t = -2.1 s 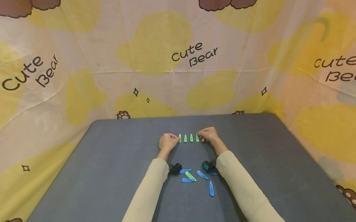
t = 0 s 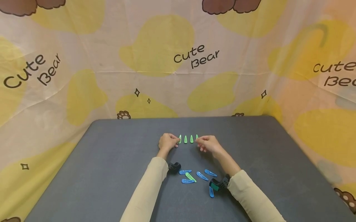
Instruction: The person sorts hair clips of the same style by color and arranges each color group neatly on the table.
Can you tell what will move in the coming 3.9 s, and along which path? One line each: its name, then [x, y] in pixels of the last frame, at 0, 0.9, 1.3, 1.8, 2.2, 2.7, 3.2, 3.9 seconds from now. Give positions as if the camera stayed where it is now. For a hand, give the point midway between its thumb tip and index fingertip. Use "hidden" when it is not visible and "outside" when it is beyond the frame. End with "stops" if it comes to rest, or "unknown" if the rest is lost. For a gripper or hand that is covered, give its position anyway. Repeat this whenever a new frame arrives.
right hand: [194, 143] [190, 157] [190, 162] [188, 172] stops

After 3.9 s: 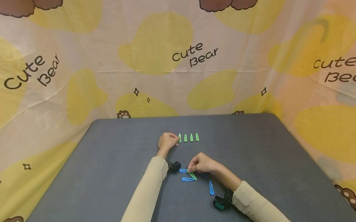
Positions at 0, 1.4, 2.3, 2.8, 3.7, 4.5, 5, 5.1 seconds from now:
green snap hair clip: [192, 175] [194, 164] [199, 153] [200, 148] [203, 144] [206, 137] stops
right hand: [187, 172] [192, 161] [200, 154] [203, 150] [204, 145] [204, 141] stops

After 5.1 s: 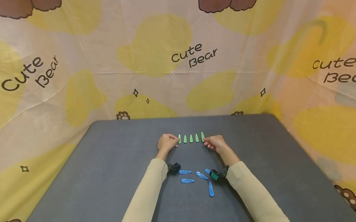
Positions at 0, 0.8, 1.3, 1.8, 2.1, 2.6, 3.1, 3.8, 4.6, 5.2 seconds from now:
left hand: [176, 140] [176, 141] [176, 140] [176, 140] [176, 140] [176, 139] [175, 139] [178, 151] [184, 167] [184, 172]
right hand: [202, 141] [201, 141] [202, 141] [202, 140] [202, 140] [202, 140] [201, 145] [201, 154] [207, 169] [208, 173]

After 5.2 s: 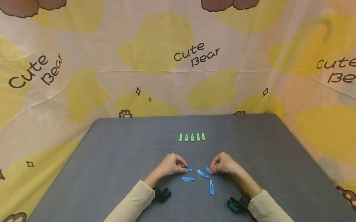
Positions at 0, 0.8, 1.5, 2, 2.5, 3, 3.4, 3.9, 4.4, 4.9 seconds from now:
blue snap hair clip: [186, 170] [186, 169] [185, 166] [183, 158] [183, 154] [181, 151] stops
left hand: [185, 170] [185, 170] [184, 166] [183, 157] [182, 153] [179, 151] stops

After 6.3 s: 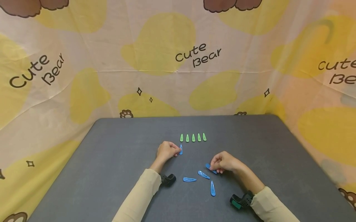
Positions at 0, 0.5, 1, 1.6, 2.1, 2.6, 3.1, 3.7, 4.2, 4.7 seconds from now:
blue snap hair clip: [211, 169] [207, 167] [205, 162] [201, 159] [196, 156] [193, 153] [190, 152] [188, 150] stops
right hand: [210, 170] [206, 168] [202, 162] [198, 159] [195, 156] [191, 154] [188, 153] [186, 151] stops

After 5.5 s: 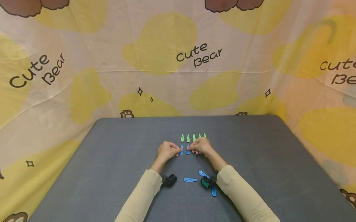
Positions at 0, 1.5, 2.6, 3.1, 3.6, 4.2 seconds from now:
right hand: [186, 150] [194, 160] [201, 171] [204, 173] [205, 175] [205, 176]

